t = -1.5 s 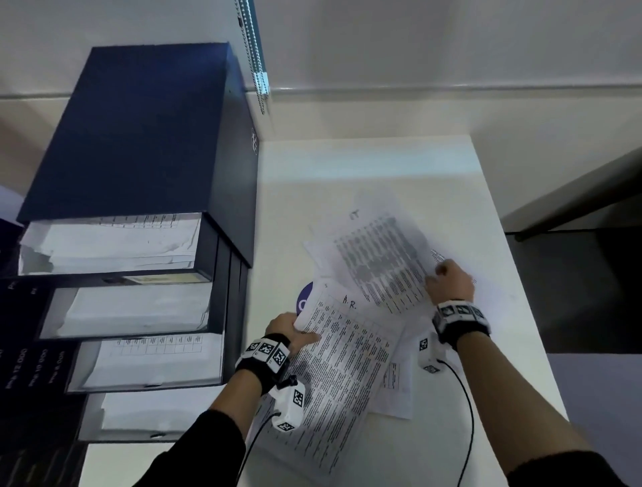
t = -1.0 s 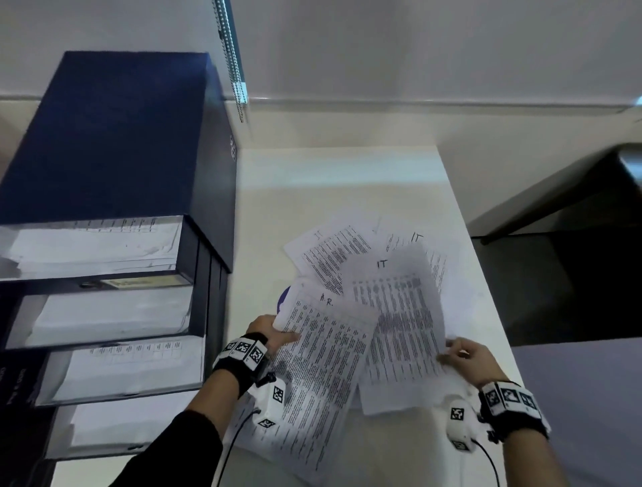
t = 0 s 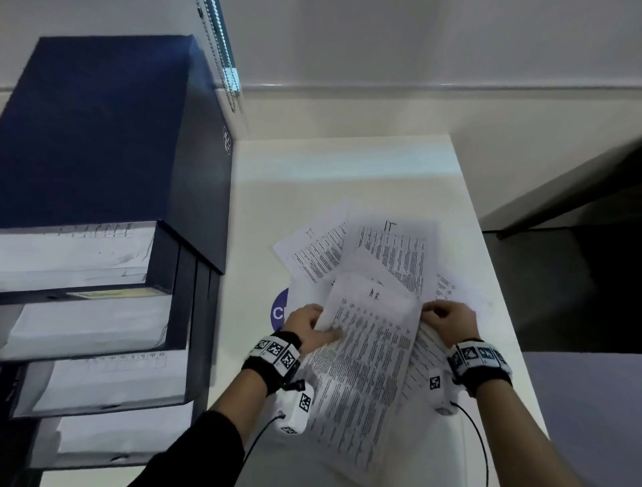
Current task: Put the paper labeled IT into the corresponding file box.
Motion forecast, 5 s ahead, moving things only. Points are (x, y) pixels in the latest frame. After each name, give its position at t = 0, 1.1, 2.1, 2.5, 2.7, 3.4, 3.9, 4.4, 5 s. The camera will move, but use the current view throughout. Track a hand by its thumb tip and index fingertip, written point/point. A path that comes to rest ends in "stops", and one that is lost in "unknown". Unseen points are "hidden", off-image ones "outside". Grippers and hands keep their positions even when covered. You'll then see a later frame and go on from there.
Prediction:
printed sheets labeled IT: (393, 271) (433, 201) (361, 389) (356, 360) (342, 358) (361, 283) (336, 396) (316, 383) (333, 359)
left hand: (344, 333)/(325, 313) (298, 188)/(298, 204) (303, 328)/(293, 330) (314, 327)/(306, 323) (323, 332)/(303, 320) (292, 272)/(291, 248) (311, 339)/(314, 322) (265, 382)/(256, 349) (298, 371)/(287, 342)
right hand: (420, 314)/(422, 310) (507, 220)/(509, 252) (419, 386)/(421, 385) (415, 357)/(417, 349) (384, 366)/(395, 361) (406, 325)/(410, 293) (373, 364)/(382, 344) (365, 362)/(385, 333) (362, 365)/(368, 358)

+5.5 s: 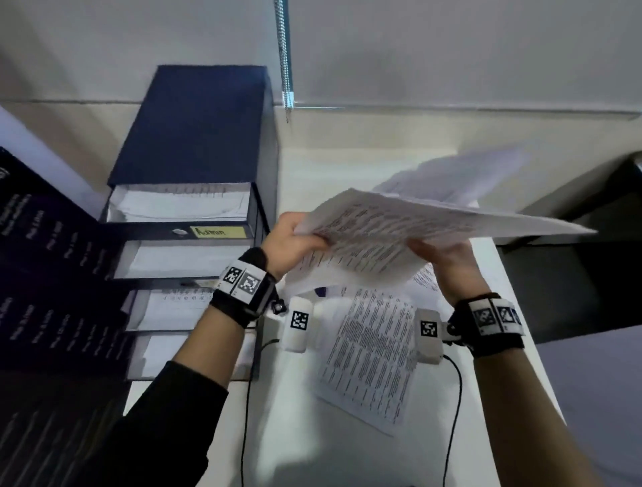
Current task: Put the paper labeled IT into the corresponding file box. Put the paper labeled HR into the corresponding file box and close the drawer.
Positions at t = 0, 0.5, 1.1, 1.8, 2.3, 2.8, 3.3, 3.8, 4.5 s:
printed sheets labeled IT: (386, 231) (351, 296) (207, 452) (165, 422) (195, 363) (208, 355) (190, 357) stops
printed sheets labeled HR: (369, 356) (369, 356) (369, 356) (369, 356) (369, 356) (369, 356) (375, 341) (371, 350) (359, 354)
left hand: (329, 248)/(332, 236) (320, 312)/(308, 294) (170, 428)/(150, 415) (102, 439)/(106, 418) (141, 368)/(123, 366) (200, 353)/(207, 348) (324, 335)/(322, 330) (369, 294)/(340, 298) (350, 321)/(352, 307)
right hand: (405, 242)/(408, 231) (361, 322)/(366, 324) (209, 478)/(232, 459) (200, 435)/(197, 427) (218, 380)/(222, 387) (208, 365)/(217, 361) (403, 335)/(436, 328) (419, 300)/(417, 297) (470, 245)/(480, 254)

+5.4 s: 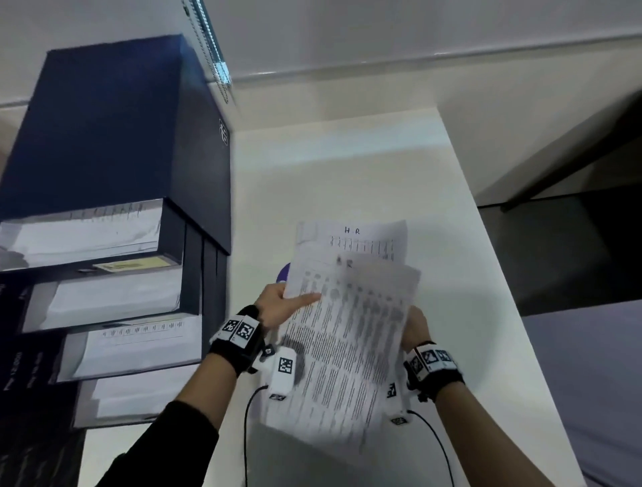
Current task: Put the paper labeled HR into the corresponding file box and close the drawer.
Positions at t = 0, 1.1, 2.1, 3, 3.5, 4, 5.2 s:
printed sheets labeled HR: (343, 341) (346, 317) (335, 323) (327, 284) (271, 289) (88, 445) (13, 380)
left hand: (318, 296)/(315, 296) (336, 270)/(319, 253) (321, 287)/(302, 278) (291, 283)/(283, 261) (204, 269)/(195, 239) (18, 449)/(30, 402) outside
right hand: (389, 303)/(383, 314) (368, 316)/(391, 286) (354, 320)/(372, 304) (355, 296)/(371, 276) (313, 276)/(316, 257) (133, 409)/(137, 372) (86, 383)/(82, 369)

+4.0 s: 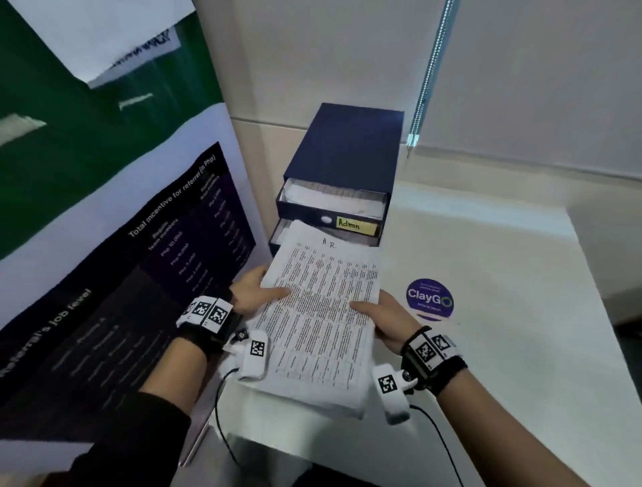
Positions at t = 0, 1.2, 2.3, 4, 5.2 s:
printed sheets labeled HR: (319, 313) (311, 251) (332, 242) (321, 226) hidden
blue drawer labeled HR: (281, 236) (281, 236) (281, 236) (320, 244) (330, 215)
blue drawer labeled Task List: (318, 283) (318, 283) (318, 283) (327, 252) (316, 204)
blue drawer for IT papers: (307, 322) (307, 322) (307, 322) (341, 267) (310, 216)
left hand: (296, 292)/(287, 277) (264, 237)/(273, 229) (322, 250)/(317, 243) (285, 232)/(312, 241) (321, 176)/(333, 197)
right hand: (348, 304)/(347, 288) (344, 271)/(333, 266) (355, 240)/(348, 247) (343, 247)/(349, 211) (377, 207)/(365, 201)

